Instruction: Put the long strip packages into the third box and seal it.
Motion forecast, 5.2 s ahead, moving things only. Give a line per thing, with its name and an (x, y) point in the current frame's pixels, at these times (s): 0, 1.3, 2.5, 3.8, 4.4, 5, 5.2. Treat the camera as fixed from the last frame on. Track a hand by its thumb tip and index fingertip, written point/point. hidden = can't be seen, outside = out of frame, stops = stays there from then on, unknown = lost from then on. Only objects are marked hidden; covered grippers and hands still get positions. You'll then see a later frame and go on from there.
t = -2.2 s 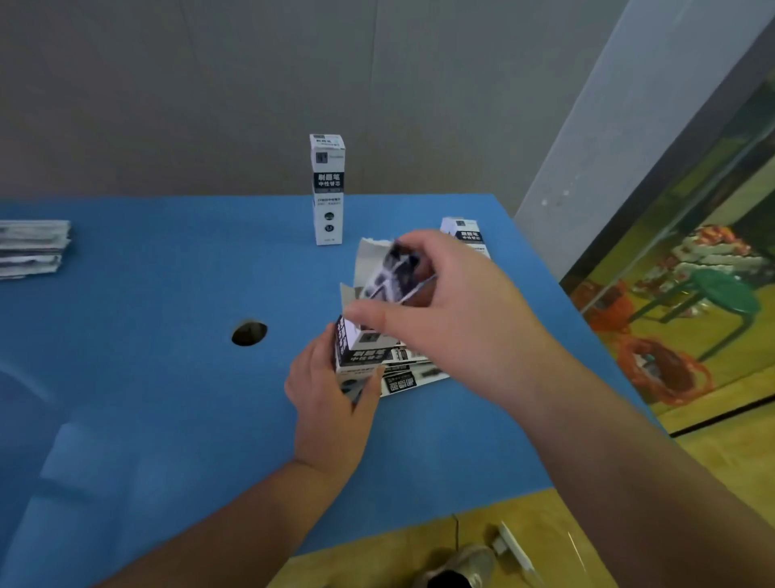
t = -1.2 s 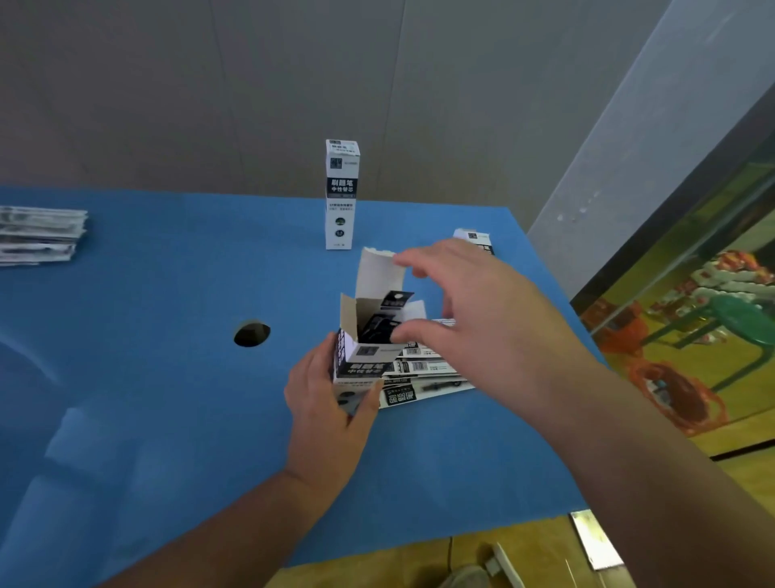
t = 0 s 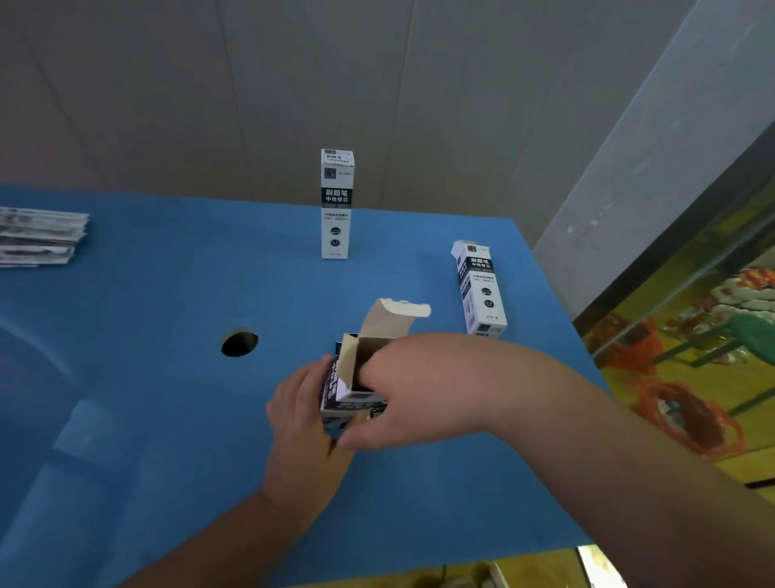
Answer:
open white and black carton: (349, 390) (319, 352) (335, 364) (337, 366) (331, 359) stops
pair of long strip packages: hidden (394, 368) (416, 232) (344, 336) hidden hidden hidden
pair of long strip packages: hidden hidden hidden hidden (411, 396) (421, 358) (456, 306)
left hand: (352, 416)/(330, 388) (335, 378)/(304, 338) (343, 380)/(316, 353) (344, 384)/(317, 354) (345, 379)/(311, 346) (342, 376)/(311, 339) (341, 377)/(314, 340)
right hand: (338, 437)/(362, 416) (413, 376)/(419, 377) (371, 266)/(366, 268) (370, 319)/(356, 325) (398, 373)/(408, 353) (416, 368)/(439, 381) (439, 315)/(449, 327)

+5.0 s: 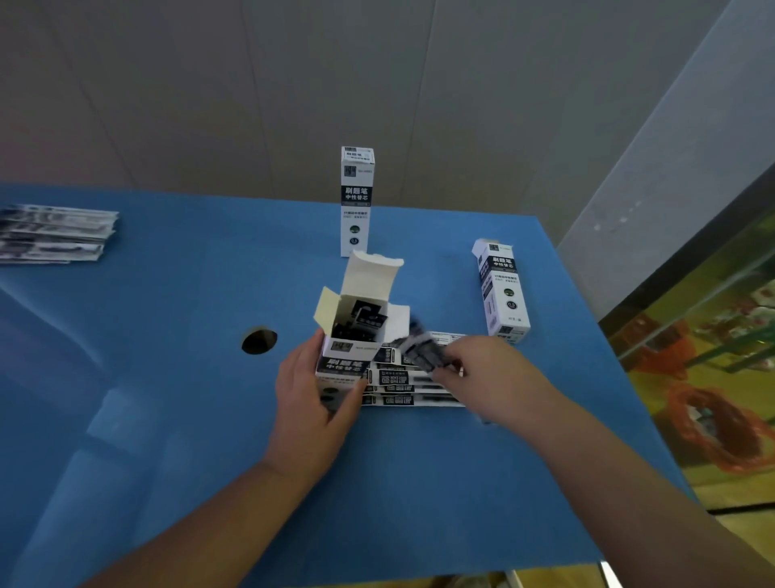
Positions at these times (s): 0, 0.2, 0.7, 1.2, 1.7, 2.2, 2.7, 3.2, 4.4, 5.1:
open white and black carton: (346, 355) (348, 356) (347, 360) (356, 365) (360, 365) (355, 362) (356, 367) (347, 353) (347, 355) (352, 360)
pair of long strip packages: (441, 361) (480, 309) (489, 250) (399, 295) (383, 302) (372, 314) hidden hidden hidden hidden
pair of long strip packages: hidden hidden hidden hidden hidden hidden hidden hidden (439, 360) (505, 224)
right hand: (436, 371)/(459, 385) (461, 318)/(472, 331) (454, 260)/(450, 264) (365, 313)/(387, 325) (362, 312)/(377, 303) (354, 314)/(373, 321) (381, 322)/(379, 329) (420, 306)/(417, 305) (428, 366)/(462, 377) (464, 242)/(458, 239)

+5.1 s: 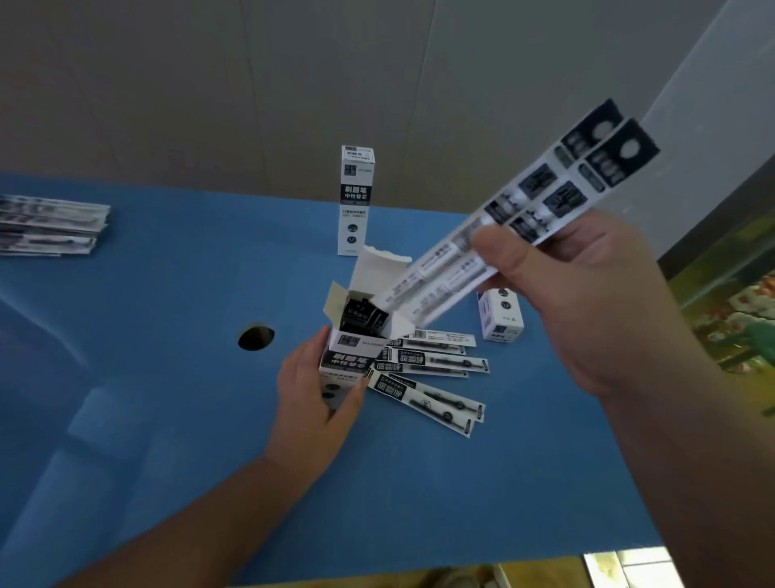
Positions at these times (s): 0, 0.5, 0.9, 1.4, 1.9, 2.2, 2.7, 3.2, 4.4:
pair of long strip packages: (511, 222) (420, 227) (422, 224) (413, 224) (400, 276) (383, 296) (384, 332) hidden hidden
pair of long strip packages: (426, 402) (426, 402) (426, 402) (426, 402) (426, 402) (426, 402) (426, 402) hidden (418, 382)
left hand: (362, 377)/(338, 342) (360, 377)/(342, 347) (363, 377)/(340, 343) (360, 379)/(338, 344) (361, 379)/(342, 348) (362, 380)/(342, 347) (362, 378)/(341, 350) (365, 384)/(343, 357) (357, 373)/(336, 338)
right hand: (471, 238)/(466, 235) (378, 251)/(393, 253) (376, 248)/(374, 238) (373, 254)/(376, 252) (365, 311)/(370, 303) (372, 309)/(374, 302) (363, 339)/(358, 346) (362, 366)/(383, 369) (436, 382)/(431, 380)

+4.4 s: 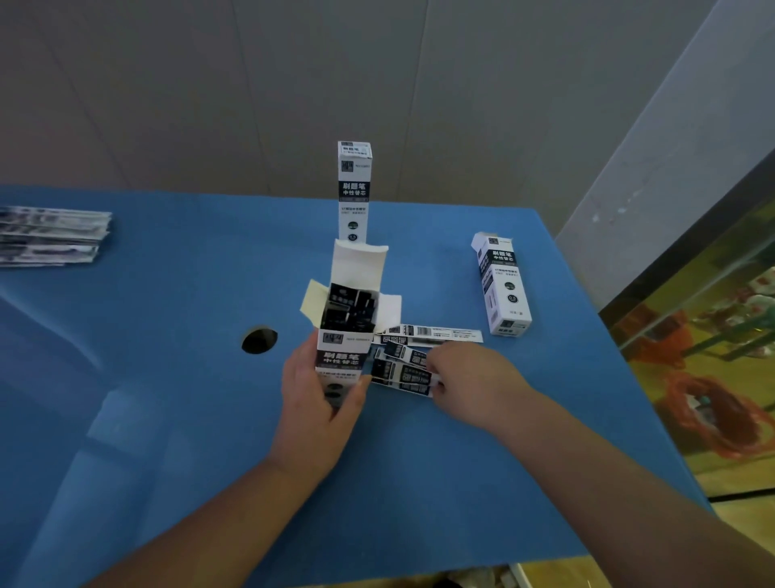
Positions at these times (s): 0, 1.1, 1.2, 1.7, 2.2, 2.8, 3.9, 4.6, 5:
open white and black carton: (345, 349) (347, 351) (347, 352) (355, 359) (358, 358) (360, 364) (349, 350) (359, 353) (359, 355)
pair of long strip packages: (424, 381) (522, 257) (529, 221) (393, 243) (367, 295) hidden hidden hidden hidden
pair of long strip packages: hidden (440, 369) (440, 369) (440, 369) (440, 369) hidden (433, 351) (503, 280) (500, 205)
left hand: (360, 375)/(339, 340) (363, 377)/(336, 339) (363, 377)/(334, 341) (365, 380)/(343, 350) (365, 380)/(337, 339) (368, 383)/(343, 343) (366, 375)/(338, 334) (364, 381)/(342, 360) (366, 376)/(344, 350)
right hand: (442, 381)/(437, 379) (489, 278)/(471, 266) (479, 245)/(476, 241) (372, 261)/(385, 266) (368, 294)/(373, 298) (385, 324)/(377, 345) (458, 367)/(445, 364) (479, 299)/(470, 293) (452, 230)/(442, 221)

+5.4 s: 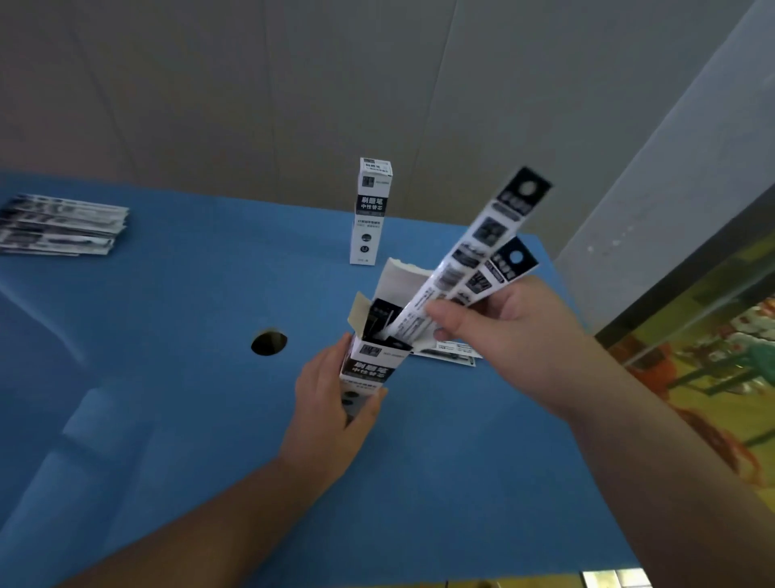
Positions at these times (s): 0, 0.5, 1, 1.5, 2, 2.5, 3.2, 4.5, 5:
open white and black carton: (369, 365) (366, 364) (370, 364) (371, 371) (366, 375) (371, 376) (357, 355) (371, 363) (382, 373)
pair of long strip packages: (463, 272) (405, 298) (396, 318) hidden hidden hidden hidden hidden hidden
pair of long strip packages: (441, 352) (441, 352) (441, 352) (441, 352) (441, 352) (441, 352) (441, 352) (541, 247) (432, 279)
left hand: (378, 385)/(355, 346) (374, 384)/(355, 356) (375, 391)/(354, 349) (380, 391)/(357, 349) (379, 389)/(357, 362) (378, 394)/(363, 363) (373, 380)/(359, 348) (384, 391)/(363, 348) (387, 396)/(369, 352)
right hand: (431, 304)/(421, 304) (379, 326)/(381, 312) (392, 319)/(418, 342) (405, 333)/(395, 353) (375, 340)/(410, 374) (386, 386)/(405, 395) (421, 364)/(426, 349) (501, 272)/(493, 270) (403, 309)/(415, 328)

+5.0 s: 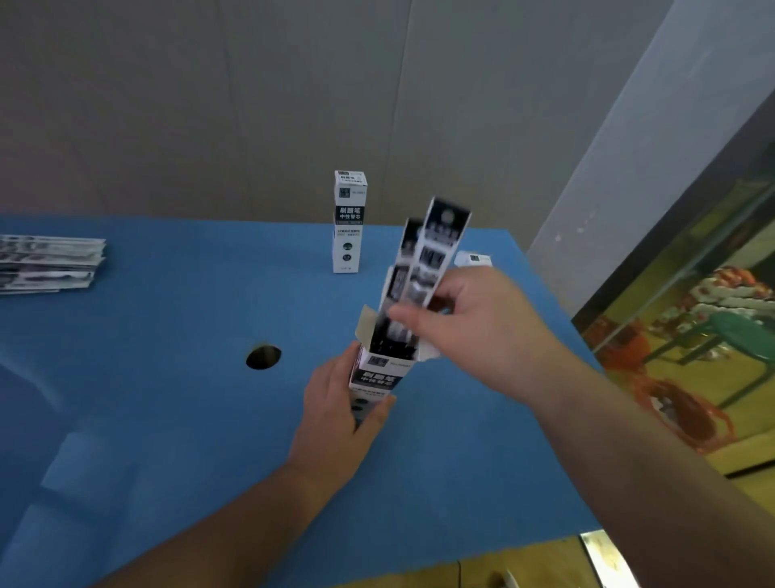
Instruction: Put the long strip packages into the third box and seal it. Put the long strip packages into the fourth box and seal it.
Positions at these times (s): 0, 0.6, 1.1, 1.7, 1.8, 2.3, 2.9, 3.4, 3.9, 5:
open white and black carton: (378, 372) (381, 368) (383, 366) (393, 375) (393, 377) (392, 375) (389, 366) (399, 338) (440, 280) (445, 274)
pair of long strip packages: (417, 276) (412, 309) (414, 315) (411, 345) hidden hidden hidden hidden hidden hidden
left hand: (385, 392)/(363, 354) (385, 392)/(360, 346) (384, 393)/(363, 353) (388, 398)/(360, 356) (388, 400)/(362, 353) (387, 398)/(364, 349) (386, 401)/(354, 358) (401, 386)/(379, 352) (431, 326)/(407, 293) (309, 375)/(290, 331)
right hand: (394, 306)/(406, 322) (394, 324)/(397, 329) (412, 316)/(397, 308) (428, 335)/(408, 354) (433, 345)/(419, 365) (401, 378)/(428, 391) (402, 375)/(397, 354) (460, 333)/(444, 297) (507, 358)/(502, 325) (419, 365)/(419, 325)

